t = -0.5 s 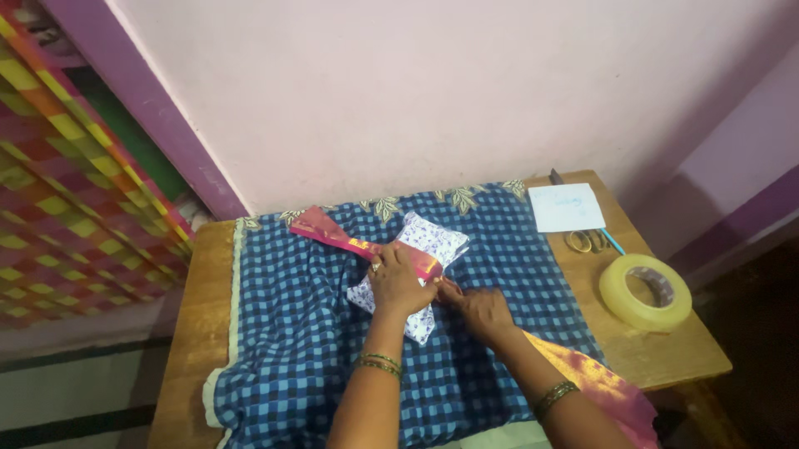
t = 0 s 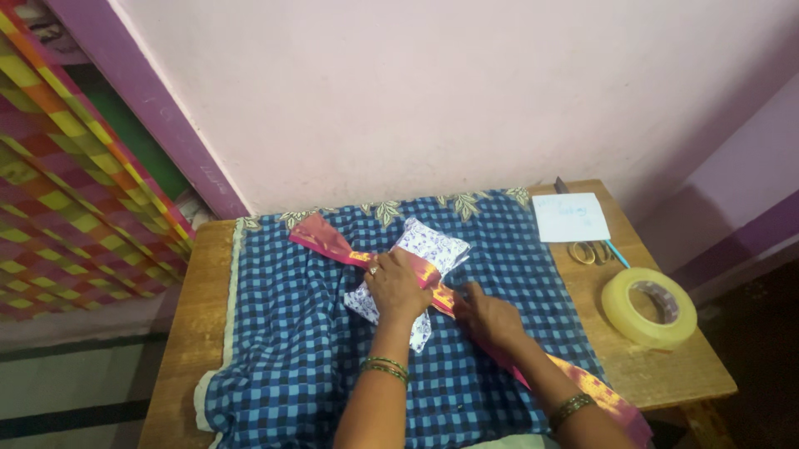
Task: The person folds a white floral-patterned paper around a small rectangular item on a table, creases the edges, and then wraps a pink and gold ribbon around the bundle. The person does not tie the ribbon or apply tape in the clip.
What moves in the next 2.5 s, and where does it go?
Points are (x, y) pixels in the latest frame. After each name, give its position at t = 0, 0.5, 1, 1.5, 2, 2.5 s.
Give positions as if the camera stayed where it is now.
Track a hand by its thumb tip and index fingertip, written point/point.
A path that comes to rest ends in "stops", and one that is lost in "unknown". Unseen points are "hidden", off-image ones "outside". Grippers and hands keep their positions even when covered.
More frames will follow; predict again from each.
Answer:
white floral-patterned bundle: (408, 281) (419, 261) (414, 264) (418, 272) (413, 288) (403, 286)
pink and gold ribbon: (428, 277) (423, 262) (419, 270) (414, 272) (398, 247) (419, 275)
left hand: (435, 281)/(397, 253) (429, 271)/(391, 230) (424, 288)/(389, 225) (413, 312)/(407, 246) (421, 307)/(410, 259) (429, 294)/(400, 258)
right hand: (461, 307)/(466, 294) (458, 294)/(463, 290) (466, 220)/(452, 216) (412, 205)/(398, 204) (399, 235)/(393, 215) (442, 301)/(458, 265)

